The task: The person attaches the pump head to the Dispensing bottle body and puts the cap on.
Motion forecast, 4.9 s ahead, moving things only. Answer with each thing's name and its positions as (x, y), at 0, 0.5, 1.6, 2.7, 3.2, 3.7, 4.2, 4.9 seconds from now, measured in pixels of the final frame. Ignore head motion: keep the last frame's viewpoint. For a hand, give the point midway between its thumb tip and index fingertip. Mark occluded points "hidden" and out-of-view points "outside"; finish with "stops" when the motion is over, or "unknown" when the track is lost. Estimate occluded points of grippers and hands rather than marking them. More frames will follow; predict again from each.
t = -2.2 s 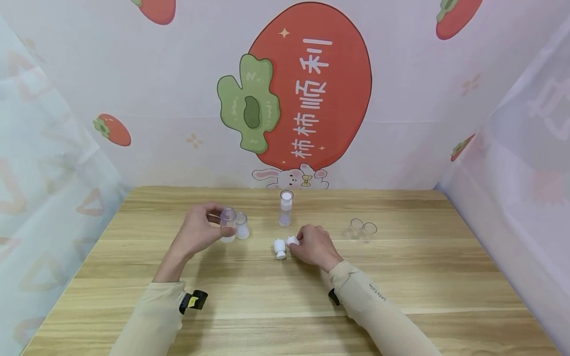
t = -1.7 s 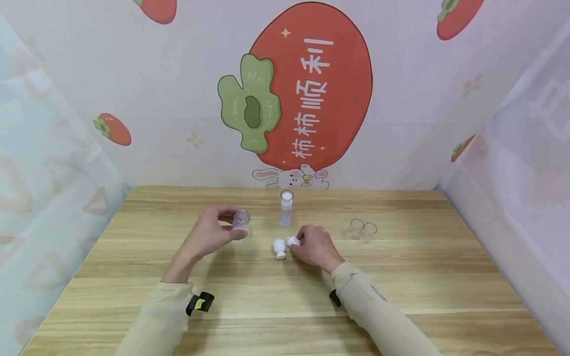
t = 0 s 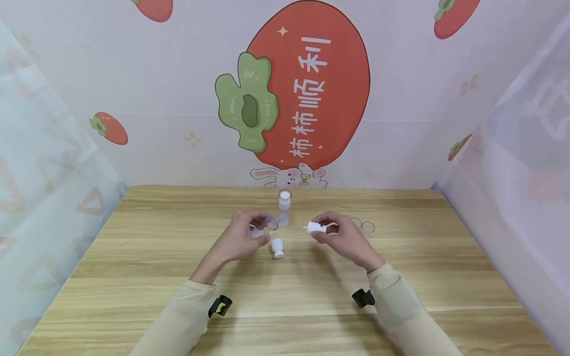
clear bottle body: (265, 227) (268, 230) (276, 233) (283, 233) stops
white pump head: (315, 228) (321, 223) (313, 220) (306, 223) (303, 225) stops
left hand: (267, 231) (268, 232) (276, 236) (280, 237) (281, 238) stops
right hand: (309, 232) (313, 226) (306, 223) (298, 226) stops

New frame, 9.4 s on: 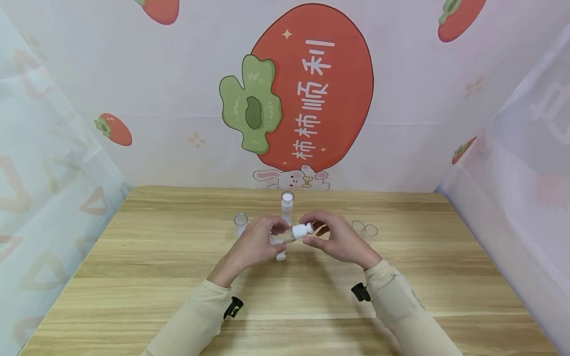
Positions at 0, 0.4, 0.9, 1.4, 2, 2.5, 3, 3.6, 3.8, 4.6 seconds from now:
right hand: (297, 234) (296, 233) (297, 232) (296, 233) (296, 234) (296, 234) (296, 234) (296, 234) (295, 233) (316, 229)

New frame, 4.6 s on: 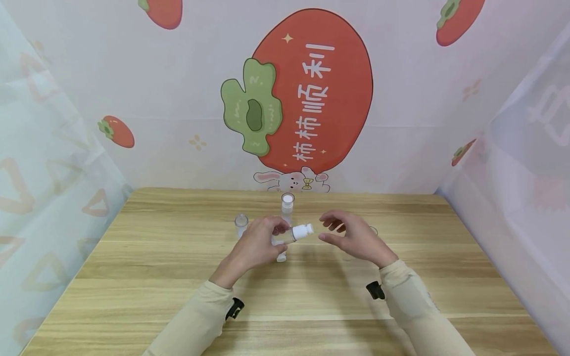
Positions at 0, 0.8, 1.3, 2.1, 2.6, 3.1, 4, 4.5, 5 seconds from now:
clear plastic cap: (357, 229) (357, 229) (355, 230) (354, 230) (353, 229) (347, 226) (330, 227) (325, 227) (319, 229)
right hand: (316, 231) (344, 227) (347, 229) (348, 227) (347, 225) (338, 226) (328, 230) (324, 229) (317, 230)

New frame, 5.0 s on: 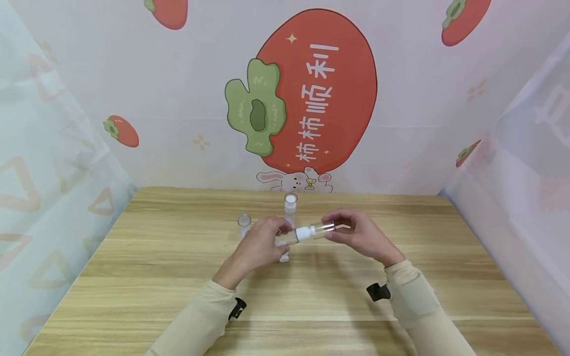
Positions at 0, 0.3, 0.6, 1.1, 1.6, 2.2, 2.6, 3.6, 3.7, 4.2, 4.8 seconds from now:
clear bottle body: (286, 238) (287, 238) (288, 239) (289, 238) (290, 238) (289, 237) (289, 237) (292, 234) (291, 233) (286, 224) (276, 218)
white pump head: (305, 232) (305, 233) (306, 233) (308, 233) (309, 233) (309, 232) (308, 234) (310, 225) (309, 224) (297, 207) (279, 201)
clear plastic cap: (322, 229) (320, 230) (319, 230) (315, 231) (312, 232) (312, 231) (311, 233) (312, 224) (310, 223) (298, 205) (280, 199)
left hand: (286, 241) (287, 242) (288, 242) (289, 242) (292, 241) (292, 241) (293, 243) (296, 236) (295, 235) (287, 220) (274, 211)
right hand: (320, 231) (318, 231) (316, 231) (312, 233) (308, 233) (306, 232) (305, 233) (311, 223) (313, 223) (316, 230) (314, 235)

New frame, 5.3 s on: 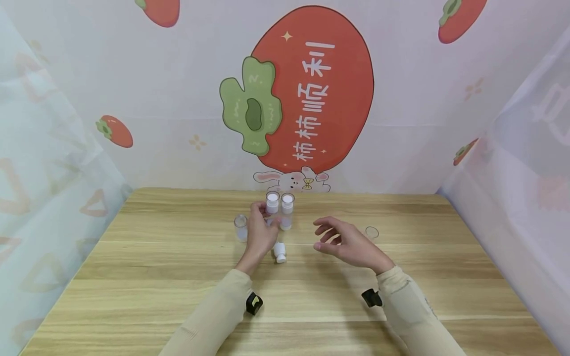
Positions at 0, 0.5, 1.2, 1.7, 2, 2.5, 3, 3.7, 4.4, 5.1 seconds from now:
clear bottle body: (241, 228) (241, 228) (241, 228) (241, 228) (241, 228) (241, 228) (241, 228) (240, 225) (241, 221) (249, 220)
white pump head: (280, 252) (280, 252) (280, 252) (280, 252) (280, 252) (280, 252) (280, 252) (277, 251) (278, 248) (285, 240)
left hand: (268, 212) (268, 214) (268, 212) (264, 205) (260, 202) (245, 203) (240, 218) (238, 225) (242, 221) (252, 221)
right hand: (310, 238) (310, 240) (309, 252) (302, 257) (298, 258) (295, 255) (289, 254) (279, 251) (276, 254) (282, 245)

